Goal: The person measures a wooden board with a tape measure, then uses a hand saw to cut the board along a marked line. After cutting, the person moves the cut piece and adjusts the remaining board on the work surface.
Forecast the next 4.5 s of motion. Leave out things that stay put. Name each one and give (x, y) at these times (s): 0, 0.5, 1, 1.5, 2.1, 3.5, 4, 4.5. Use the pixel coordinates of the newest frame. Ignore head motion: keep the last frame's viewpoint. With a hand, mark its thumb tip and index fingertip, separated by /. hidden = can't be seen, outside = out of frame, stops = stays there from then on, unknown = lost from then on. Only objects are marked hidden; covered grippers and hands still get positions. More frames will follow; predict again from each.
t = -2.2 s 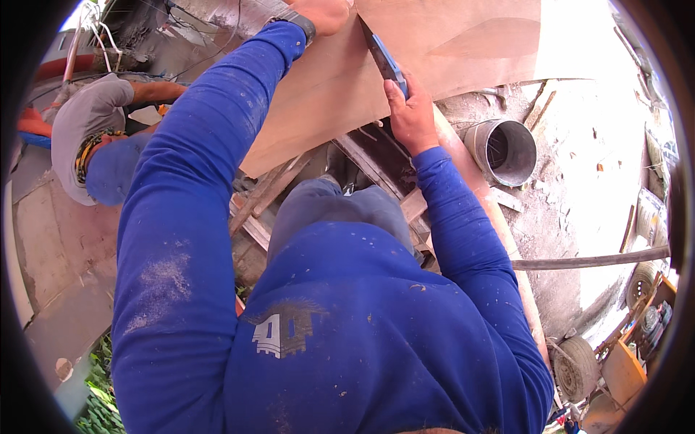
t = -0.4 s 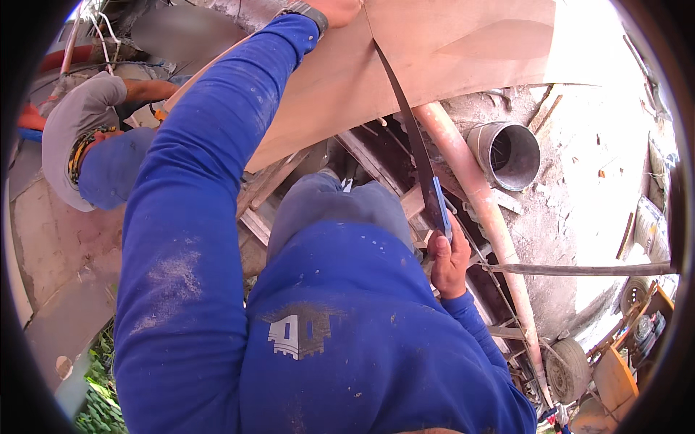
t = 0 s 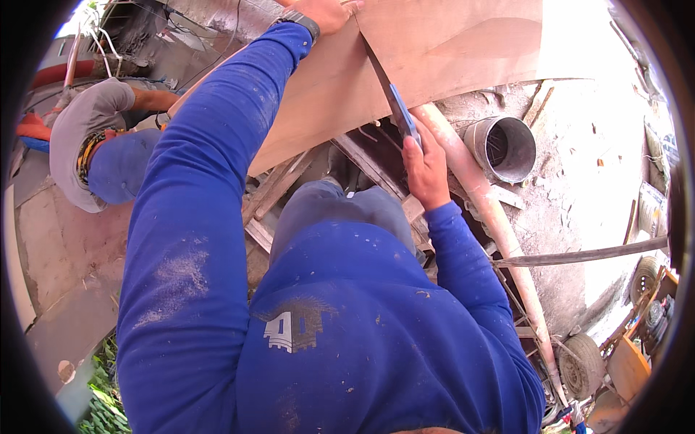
hand saw with blue handle: (393, 98) (383, 57) (386, 43) (391, 48) (388, 67) (395, 90) (406, 126) (411, 146)
large plywood board: (447, 48) (456, 50) (459, 49) (463, 49) (451, 46) (449, 51) (446, 48) (444, 45)
smaller plywood piece: (313, 95) (315, 93) (322, 88) (326, 88) (315, 90) stops
left hand: (355, 13)/(329, 14) (365, 7)/(334, 13) (370, 1)/(335, 8) (374, 3)/(343, 10) (359, 3)/(327, 10) (365, 10)/(327, 12) (362, 8)/(321, 12) (359, 7)/(321, 11)
right hand: (407, 137)/(408, 121) (389, 81)/(393, 68) (390, 55)/(392, 45) (397, 77)/(399, 67) (397, 88)/(398, 77) (413, 117)/(408, 109) (431, 174)/(423, 161) (437, 209)/(430, 192)

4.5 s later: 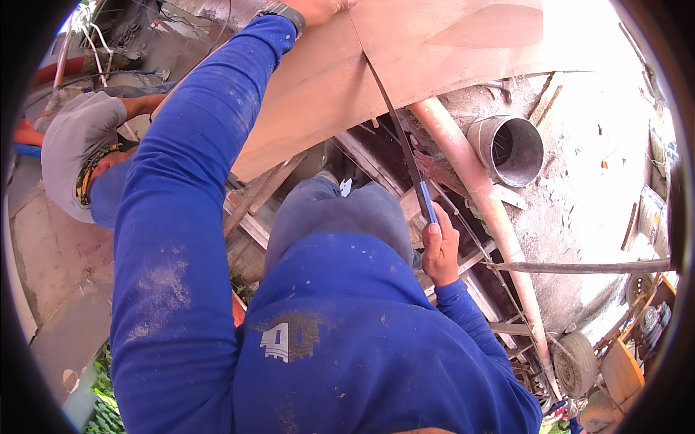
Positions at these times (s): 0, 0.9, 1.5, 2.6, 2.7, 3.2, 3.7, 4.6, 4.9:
hand saw with blue handle: (407, 152) (382, 71) (381, 83) (380, 73) (394, 126) (388, 90) (377, 67) (411, 149) (391, 105)
large plywood board: (445, 41) (448, 44) (445, 45) (451, 53) (443, 50) (453, 53) (447, 60) (440, 63) (406, 68)
smaller plywood piece: (304, 95) (301, 91) (296, 95) (298, 95) (294, 102) (303, 95) (293, 99) (300, 94) (288, 87)
right hand: (431, 220)/(425, 199) (396, 95)/(391, 87) (397, 115)/(391, 106) (391, 98)/(388, 88) (413, 175)/(409, 156) (402, 123)/(399, 108) (391, 93)/(389, 85) (426, 201)/(423, 185) (397, 134)/(398, 115)

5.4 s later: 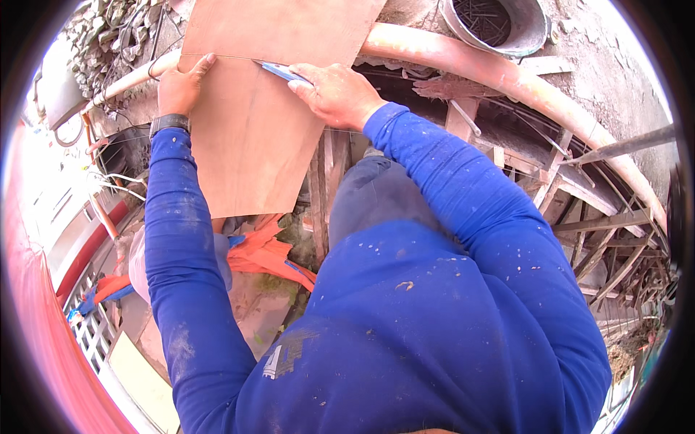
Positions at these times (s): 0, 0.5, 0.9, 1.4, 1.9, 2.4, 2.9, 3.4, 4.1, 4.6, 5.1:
hand saw with blue handle: (278, 71) (280, 65) (372, 115) (382, 120) (378, 109) (320, 83) (343, 107) (311, 78) (349, 100) (339, 90) (318, 83)
large plywood board: (285, 22) (292, 19) (289, 28) (324, 33) outside outside outside outside outside outside outside
smaller plywood piece: (248, 139) (251, 131) (251, 141) (256, 138) (272, 131) (273, 131) (273, 128) (275, 128) (273, 133) stops
left hand: (210, 55)/(188, 66) (214, 54)/(192, 63) (214, 62)/(197, 70) (214, 59)/(197, 65) (222, 49)/(204, 67) (229, 50)/(216, 64) (232, 36)/(219, 43) (231, 38)/(220, 40) (223, 39)/(216, 43) (231, 38)/(224, 45) (233, 37)/(221, 43)
right hand: (298, 86)/(301, 75) (299, 77)/(299, 66) (426, 169)/(416, 140) (446, 172)/(434, 142) (433, 157)/(422, 129) (341, 72)/(369, 82) (387, 119)/(387, 104) (322, 79)/(337, 70) (396, 114)/(403, 102) (370, 104)/(374, 87) (335, 92)/(342, 77)

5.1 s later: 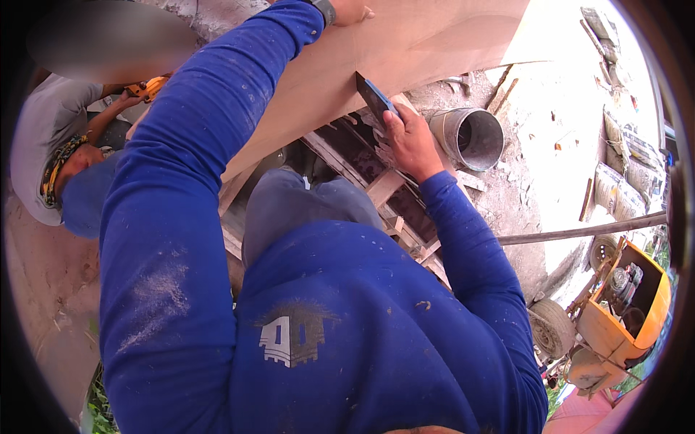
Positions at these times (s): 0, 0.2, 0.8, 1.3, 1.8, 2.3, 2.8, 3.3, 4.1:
hand saw with blue handle: (375, 98) (418, 161) (419, 159) (404, 136) (371, 102) (405, 151) (375, 107) (368, 104) (379, 148)
large plywood board: (440, 35) (440, 34) (441, 36) (446, 38) (448, 42) (452, 48) (451, 47) (444, 52) (453, 63)
right hand: (386, 114)/(388, 108) (460, 218)/(451, 204) (456, 205)/(447, 195) (428, 169)/(427, 158) (377, 117)/(377, 111) (436, 193)/(432, 179) (384, 122)/(384, 116) (372, 117)/(373, 116) (397, 187)/(398, 174)

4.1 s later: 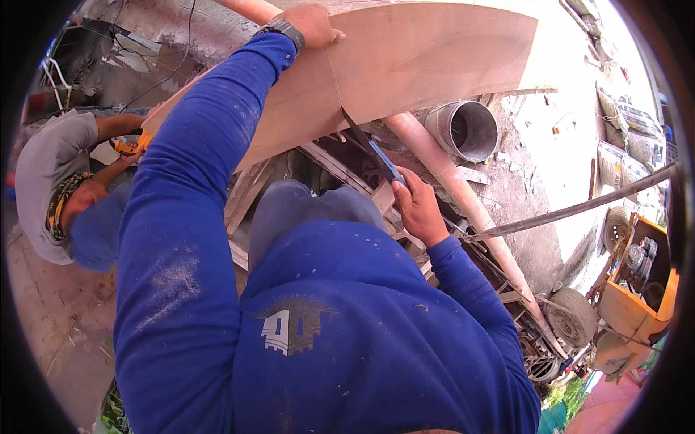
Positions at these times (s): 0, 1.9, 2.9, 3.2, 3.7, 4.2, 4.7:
hand saw with blue handle: (372, 149) (407, 132) (365, 108) (387, 133) (405, 148) (361, 113) (360, 128)
large plywood board: (432, 59) (390, 28) (389, 29) (386, 32) (383, 33) (393, 31) (386, 29)
smaller plywood piece: (282, 111) (275, 119) (276, 114) (275, 119) (275, 121) (272, 116) (265, 118)
left hand: (339, 34)/(319, 21) (303, 30)/(286, 17) (299, 30)/(284, 11) (298, 36)/(283, 18) (296, 37)/(281, 18) (302, 33)/(287, 16) (295, 35)/(275, 18)
right hand: (394, 184)/(394, 172) (461, 168)/(455, 156) (390, 127)/(391, 122) (429, 163)/(428, 158) (445, 179)/(444, 171) (379, 128)/(379, 120) (379, 158)/(377, 146)

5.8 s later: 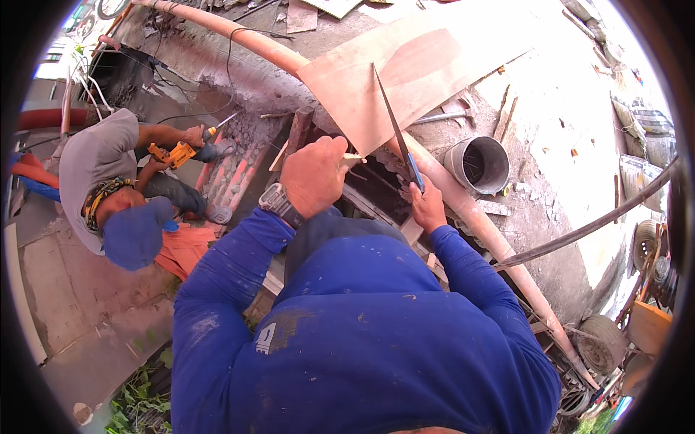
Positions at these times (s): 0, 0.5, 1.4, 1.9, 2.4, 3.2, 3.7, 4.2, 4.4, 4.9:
hand saw with blue handle: (399, 135) (386, 128) (408, 139) (417, 136) (463, 102) (445, 93) (445, 93) (445, 93) hidden hidden
smaller plywood piece: (350, 159) (299, 211) (309, 214) (291, 213) (302, 219) (292, 236) (275, 272) (235, 283) (218, 280) (212, 271)
left hand: (344, 168)/(335, 158) (269, 227)/(261, 226) (296, 223)/(288, 220) (263, 226)/(261, 227) (273, 238)/(270, 237) (270, 252)/(268, 249) (254, 289)/(254, 284) (209, 311)/(213, 309) (209, 315)/(212, 314) (242, 308)/(241, 307)
right hand: (413, 184)/(415, 175) (404, 179)/(407, 173) (423, 183)/(423, 190) (423, 177)/(419, 184) (442, 123)/(460, 113) (361, 215)/(352, 199) (306, 249)/(301, 241) (247, 269)/(244, 263) (227, 271)/(225, 264) (220, 261)/(217, 253)

